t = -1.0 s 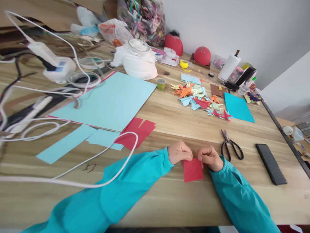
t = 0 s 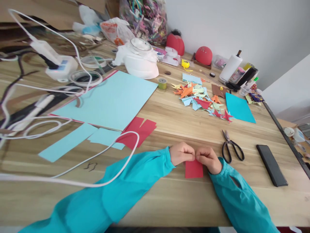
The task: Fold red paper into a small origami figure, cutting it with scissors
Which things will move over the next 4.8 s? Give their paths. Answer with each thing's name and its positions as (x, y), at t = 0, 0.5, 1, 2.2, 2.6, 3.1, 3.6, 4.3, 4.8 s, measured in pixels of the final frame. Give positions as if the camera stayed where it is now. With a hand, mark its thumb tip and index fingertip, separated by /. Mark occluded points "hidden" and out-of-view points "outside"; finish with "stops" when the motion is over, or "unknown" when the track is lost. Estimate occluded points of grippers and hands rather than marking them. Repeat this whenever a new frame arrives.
small folded red paper: (194, 169) (191, 167) (195, 155) (192, 149) (193, 148) (193, 146) (196, 142) (197, 138) (194, 138)
left hand: (196, 158)/(192, 162) (193, 155)/(190, 158) (195, 148)/(192, 153) (192, 138)/(192, 142) (196, 145)/(193, 144) (193, 138)/(192, 143) (196, 139)/(192, 140) (197, 148)/(195, 131) (191, 133)/(192, 135)
right hand: (195, 157)/(199, 163) (201, 156)/(203, 163) (198, 150)/(198, 158) (202, 147)/(200, 154) (193, 151)/(190, 151) (194, 149)/(191, 149) (203, 146)/(199, 140) (204, 145)/(203, 137) (201, 146)/(204, 135)

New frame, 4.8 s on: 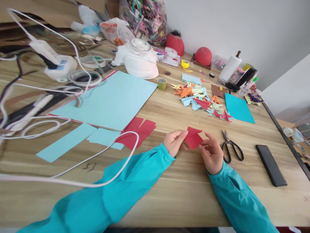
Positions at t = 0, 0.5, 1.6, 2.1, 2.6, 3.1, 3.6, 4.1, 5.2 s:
left hand: (191, 133)/(192, 135) (193, 135)/(188, 134) (191, 141)/(190, 128) (196, 147)/(197, 141) (194, 145)/(193, 146) (194, 145)/(193, 146) (195, 146)/(194, 147) (198, 149)/(189, 140) (198, 142)/(195, 147)
right hand: (200, 147)/(204, 135) (196, 151)/(192, 141) (199, 144)/(201, 145) (199, 144)/(201, 143) (197, 145)/(199, 143) (198, 144)/(198, 144) (199, 143)/(200, 146) (200, 142)/(200, 145) (201, 141)/(200, 143)

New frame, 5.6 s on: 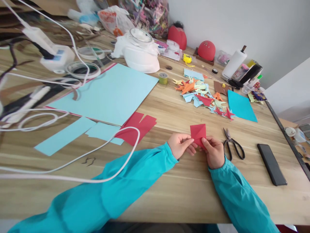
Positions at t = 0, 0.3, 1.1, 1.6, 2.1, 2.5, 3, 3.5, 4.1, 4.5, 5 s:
small folded red paper: (198, 134) (199, 135) (198, 135) (198, 135) (198, 136) (198, 135) (194, 139) (194, 137) (192, 136) (192, 139) (193, 140)
left hand: (198, 139)/(196, 143) (199, 141)/(197, 143) (200, 140)/(196, 144) (201, 144)/(197, 144) (197, 142)/(195, 146) (197, 145)/(196, 146) (199, 143)/(193, 154) (195, 141)/(193, 152) (196, 143)/(194, 152) (197, 146)/(196, 149) (198, 145)/(196, 147)
right hand: (202, 139)/(202, 139) (202, 139)/(201, 139) (202, 140)/(201, 139) (202, 140)/(201, 140) (202, 139)/(202, 140) (202, 140)/(201, 141) (200, 142)/(198, 143) (198, 143)/(196, 145) (197, 143)/(196, 146) (197, 144)/(196, 148) (196, 145)/(200, 153)

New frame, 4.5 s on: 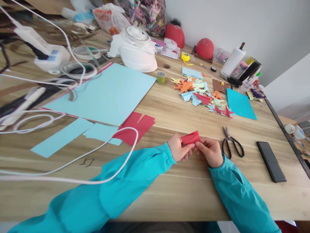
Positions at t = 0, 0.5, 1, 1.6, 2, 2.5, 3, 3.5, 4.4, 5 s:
small folded red paper: (191, 138) (192, 139) (189, 135) (189, 136) (190, 136) (188, 137) (192, 134) (193, 139) (185, 129) (193, 140)
left hand: (196, 145)/(195, 148) (196, 144)/(195, 146) (195, 141)/(191, 148) (197, 142)/(193, 145) (197, 143)/(193, 148) (197, 148)/(194, 150) (196, 145)/(191, 147) (195, 151)/(192, 155) (188, 139)/(186, 144) (195, 151)/(193, 153)
right hand: (196, 142)/(195, 147) (195, 144)/(200, 151) (195, 145)/(202, 151) (199, 142)/(200, 153) (198, 143)/(197, 151) (195, 145)/(196, 153) (200, 142)/(200, 150) (194, 151)/(194, 151) (209, 138)/(213, 144) (194, 151)/(194, 150)

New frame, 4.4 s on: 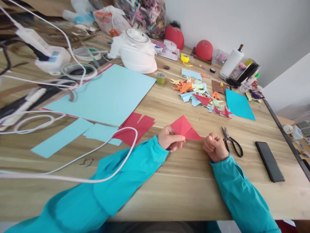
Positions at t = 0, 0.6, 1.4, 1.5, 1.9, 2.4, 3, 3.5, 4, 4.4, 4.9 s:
small folded red paper: (185, 129) (192, 140) (188, 135) (185, 131) (191, 135) (197, 138) (192, 146) (193, 139) (195, 134) (197, 135) (194, 135)
left hand: (187, 139)/(185, 144) (194, 151)/(193, 153) (189, 144)/(187, 150) (187, 142)/(185, 147) (192, 146)/(189, 151) (192, 135)/(192, 146) (194, 140)/(190, 136) (193, 139)/(189, 137) (192, 133)/(189, 133) (197, 141)/(194, 140) (199, 145)/(194, 147)
right hand: (208, 138)/(212, 144) (193, 151)/(193, 150) (204, 145)/(208, 147) (207, 141)/(211, 145) (197, 145)/(198, 147) (200, 142)/(201, 143) (199, 142)/(202, 130) (192, 151)/(192, 147) (196, 144)/(197, 146) (199, 142)/(200, 144) (198, 141)/(200, 137)

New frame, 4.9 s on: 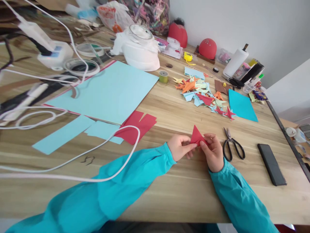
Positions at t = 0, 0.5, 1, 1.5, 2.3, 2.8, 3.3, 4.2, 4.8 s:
left hand: (201, 146)/(197, 148) (199, 147)/(196, 149) (199, 146)/(194, 149) (199, 144)/(194, 149) (196, 149)/(196, 148) (195, 145)/(195, 147) (192, 146)/(193, 146) (198, 144)/(195, 150) (198, 145)/(194, 151)
right hand: (201, 142)/(203, 137) (200, 141)/(199, 140) (199, 141)/(199, 141) (199, 142)/(199, 141) (200, 140)/(200, 142) (201, 140)/(201, 141) (201, 140)/(201, 141) (197, 144)/(195, 145) (196, 145)/(196, 146)

